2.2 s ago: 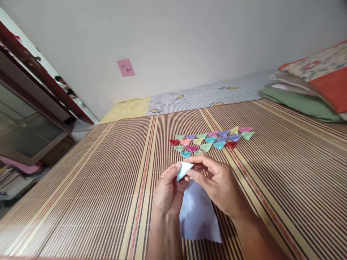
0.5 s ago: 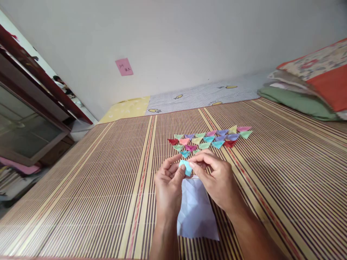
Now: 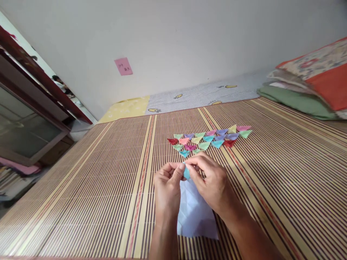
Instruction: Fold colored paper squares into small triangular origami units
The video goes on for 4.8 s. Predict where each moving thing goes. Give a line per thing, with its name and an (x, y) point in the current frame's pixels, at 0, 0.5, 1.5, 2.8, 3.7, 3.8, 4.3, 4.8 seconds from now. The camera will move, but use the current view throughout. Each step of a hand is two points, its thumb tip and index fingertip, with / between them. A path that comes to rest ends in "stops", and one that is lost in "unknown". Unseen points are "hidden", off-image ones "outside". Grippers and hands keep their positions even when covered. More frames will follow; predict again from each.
turquoise folded origami piece: (187, 172) (185, 172) (184, 171) (181, 163) (185, 165) (186, 165) (187, 168) (186, 169)
left hand: (185, 162)/(187, 169) (184, 162)/(184, 168) (182, 162)/(181, 167) (176, 159)/(175, 157) (184, 169)/(182, 161) (185, 171)/(183, 161) (184, 171)/(184, 170) (183, 166)/(181, 171)
right hand: (190, 162)/(186, 169) (189, 164)/(184, 171) (185, 166)/(186, 173) (183, 166)/(187, 178) (190, 169)/(188, 164) (190, 169)/(189, 166) (190, 168)/(191, 172) (190, 164)/(191, 171)

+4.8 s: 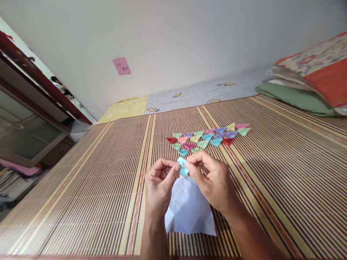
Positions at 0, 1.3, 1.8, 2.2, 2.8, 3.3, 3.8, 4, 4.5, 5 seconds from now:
turquoise folded origami piece: (183, 167) (183, 169) (182, 168) (184, 169) (183, 162) (182, 164) (180, 159) (181, 159) stops
left hand: (181, 164)/(179, 169) (183, 164)/(182, 167) (183, 164)/(182, 170) (184, 164)/(182, 170) (183, 163)/(179, 157) (182, 164)/(184, 162) (179, 163)/(178, 161) (179, 162)/(177, 163) (181, 163)/(177, 163) (182, 163)/(176, 157)
right hand: (187, 162)/(188, 169) (185, 164)/(188, 163) (187, 163)/(191, 176) (184, 165)/(189, 175) (187, 163)/(188, 169) (188, 162)/(185, 166) (186, 164)/(184, 165) (187, 163)/(186, 168) (186, 163)/(188, 167) (188, 161)/(193, 162)

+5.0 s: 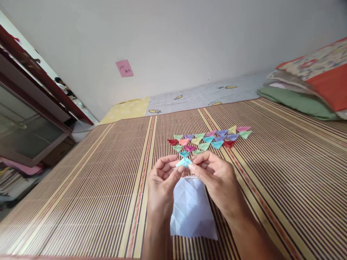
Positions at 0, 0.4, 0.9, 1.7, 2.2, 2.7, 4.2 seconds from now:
turquoise folded origami piece: (184, 162) (182, 165) (182, 166) (185, 165) (186, 173) (188, 173) (186, 168)
left hand: (184, 165)/(178, 159) (179, 165)/(181, 170) (183, 166)/(183, 174) (179, 163)/(180, 164) (188, 167)/(187, 172) (190, 167)/(188, 172) (186, 169)/(186, 169)
right hand: (190, 164)/(194, 164) (184, 167)/(187, 174) (188, 165)/(191, 179) (190, 167)/(191, 176) (191, 166)/(188, 171) (192, 164)/(189, 172) (196, 160)/(193, 164)

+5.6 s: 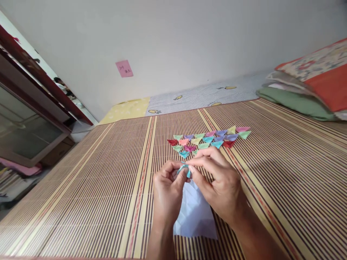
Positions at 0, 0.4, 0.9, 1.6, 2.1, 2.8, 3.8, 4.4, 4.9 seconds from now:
turquoise folded origami piece: (185, 170) (185, 171) (191, 188) (182, 169) (185, 173) (186, 172) (188, 168) stops
left hand: (188, 167)/(188, 171) (188, 168)/(189, 172) (186, 172)/(188, 166) (185, 166)/(175, 154) (188, 171)/(185, 173) unknown
right hand: (194, 164)/(187, 164) (193, 164)/(187, 170) (194, 176)/(193, 185) (189, 174)/(189, 174) (193, 165)/(190, 174) (196, 162)/(196, 171) (200, 166)/(196, 169) (203, 167)/(196, 166) (203, 164)/(195, 168)

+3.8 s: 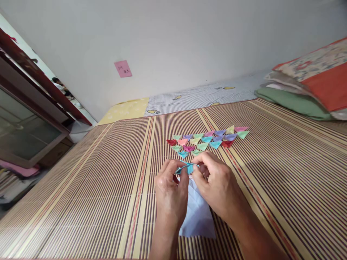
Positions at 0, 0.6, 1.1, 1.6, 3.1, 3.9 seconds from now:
turquoise folded origami piece: (187, 168) (186, 168) (186, 166) (183, 168) (181, 167) (179, 169)
left hand: (184, 168)/(190, 171) (185, 168)/(188, 168) (189, 171)/(182, 161) (188, 171)/(185, 167) (185, 168)/(181, 160) (172, 169)/(173, 170)
right hand: (198, 166)/(195, 169) (202, 168)/(194, 166) (201, 165)/(194, 168) (196, 166)/(191, 166) (196, 166)/(189, 173) (201, 160)/(198, 161)

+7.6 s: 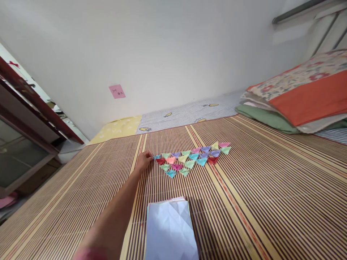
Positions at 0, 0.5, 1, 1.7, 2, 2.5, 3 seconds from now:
pale lavender paper square: (170, 231) (170, 231) (170, 231) (170, 235) (168, 228) (167, 217) (168, 220)

